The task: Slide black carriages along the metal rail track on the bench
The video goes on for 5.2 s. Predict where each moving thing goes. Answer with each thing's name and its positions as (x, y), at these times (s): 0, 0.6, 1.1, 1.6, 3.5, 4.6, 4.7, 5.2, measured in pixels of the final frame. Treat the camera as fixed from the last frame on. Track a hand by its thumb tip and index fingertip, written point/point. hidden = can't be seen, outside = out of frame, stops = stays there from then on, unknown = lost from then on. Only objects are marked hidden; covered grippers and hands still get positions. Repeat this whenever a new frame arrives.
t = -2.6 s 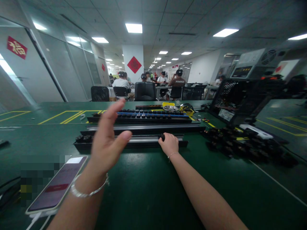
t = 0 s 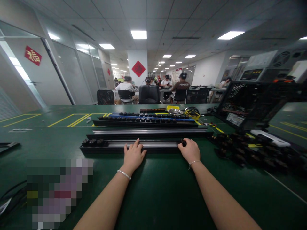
black wheeled carriage: (184, 143) (189, 143) (194, 143) (196, 143) hidden hidden hidden hidden
black wheeled carriage: (101, 142) (101, 142) (101, 142) (101, 142) hidden (104, 139) (104, 139) (109, 142)
left hand: (145, 150)/(143, 148) (145, 150)/(143, 148) (145, 150)/(143, 148) (145, 150)/(143, 148) (104, 143)/(102, 141) (106, 143)/(105, 140) (106, 143)/(105, 140) (110, 144)/(107, 142)
right hand: (181, 144)/(182, 141) (185, 143)/(186, 141) (190, 143)/(192, 141) (191, 143)/(194, 141) (180, 151)/(176, 146) stops

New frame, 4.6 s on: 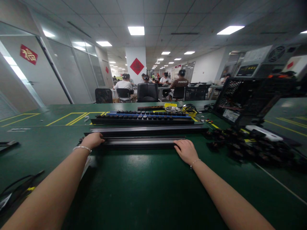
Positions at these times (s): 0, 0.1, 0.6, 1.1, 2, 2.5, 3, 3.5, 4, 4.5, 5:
black wheeled carriage: (101, 137) (101, 137) (106, 139) (109, 139) (109, 140) (108, 140) (114, 140) (115, 139) (120, 140) (121, 140) (123, 139)
left hand: (103, 140)/(102, 138) (103, 141)/(102, 138) (107, 142)/(104, 140) (110, 141)/(107, 140) (112, 140)/(105, 139) (112, 140)/(107, 140) (116, 140)/(112, 140) (118, 140)/(114, 140) (122, 140)/(118, 141) (124, 140)/(120, 141) (127, 140)/(122, 141)
right hand: (175, 146)/(173, 143) (175, 146)/(173, 143) (175, 146)/(173, 143) (175, 146)/(173, 143) (181, 146)/(177, 143) (183, 147)/(181, 143) stops

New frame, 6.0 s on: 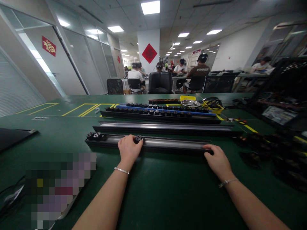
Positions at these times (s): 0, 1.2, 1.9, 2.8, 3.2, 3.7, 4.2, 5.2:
black wheeled carriage: (138, 139) (140, 139) (144, 139) (148, 140) (149, 139) (155, 141) (156, 141) (160, 142)
left hand: (141, 140)/(136, 140) (143, 140)/(138, 140) (146, 141)/(141, 140) (149, 142)/(143, 142) (151, 142)/(145, 142) (155, 145)/(152, 144) (155, 146)/(153, 144) (158, 149)/(155, 146)
right hand: (207, 153)/(203, 148) (206, 152)/(203, 148) (206, 152)/(203, 148) (211, 153)/(208, 145) (209, 153)/(207, 143) (211, 155)/(208, 143) (211, 150)/(210, 149) (205, 149)/(200, 145)

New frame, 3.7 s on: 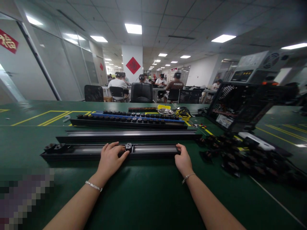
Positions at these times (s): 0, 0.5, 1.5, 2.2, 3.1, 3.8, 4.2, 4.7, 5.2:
black wheeled carriage: (129, 147) (129, 147) (133, 148) (139, 148) (147, 147) (151, 146) (155, 147) (158, 147) (162, 147)
left hand: (128, 152)/(125, 151) (128, 153)/(126, 151) (130, 155)/(129, 153) (134, 160)/(136, 151) (142, 162)/(143, 147) (147, 163)/(148, 148) (149, 163)/(151, 149) stops
right hand: (178, 156)/(176, 146) (177, 151)/(177, 150) (172, 151)/(170, 148) (172, 150)/(171, 145) (148, 148)/(151, 144) (149, 148)/(152, 144) (152, 148)/(154, 144) (156, 148)/(158, 144) (160, 148)/(161, 145)

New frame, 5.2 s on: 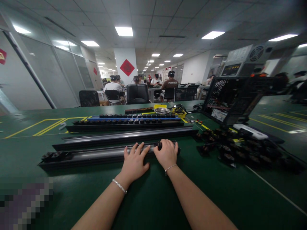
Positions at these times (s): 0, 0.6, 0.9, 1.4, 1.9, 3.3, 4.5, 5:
black wheeled carriage: (160, 146) (160, 144) (164, 143) (170, 142) (175, 141) (195, 141) hidden hidden
black wheeled carriage: (58, 155) (58, 155) (58, 155) (58, 155) (58, 155) (58, 155) hidden (64, 153)
right hand: (158, 146)/(159, 144) (159, 146)/(160, 141) (163, 145)/(164, 139) (168, 145)/(171, 137) (172, 144)/(175, 138) (193, 143)/(195, 138) (165, 142)/(162, 142) (165, 142)/(162, 142)

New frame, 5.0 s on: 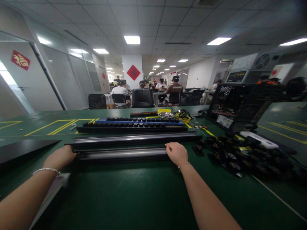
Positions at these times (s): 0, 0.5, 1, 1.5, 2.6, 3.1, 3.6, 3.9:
black wheeled carriage: (75, 152) (81, 152) (85, 154) (90, 153) (96, 154) (100, 153) (102, 153) (104, 153)
left hand: (77, 153)/(73, 154) (82, 154)/(77, 156) (83, 154)/(77, 159) (89, 153)/(83, 158) (96, 154)/(89, 156) (99, 154)/(93, 157) (101, 154)/(95, 156) (103, 154)/(97, 157)

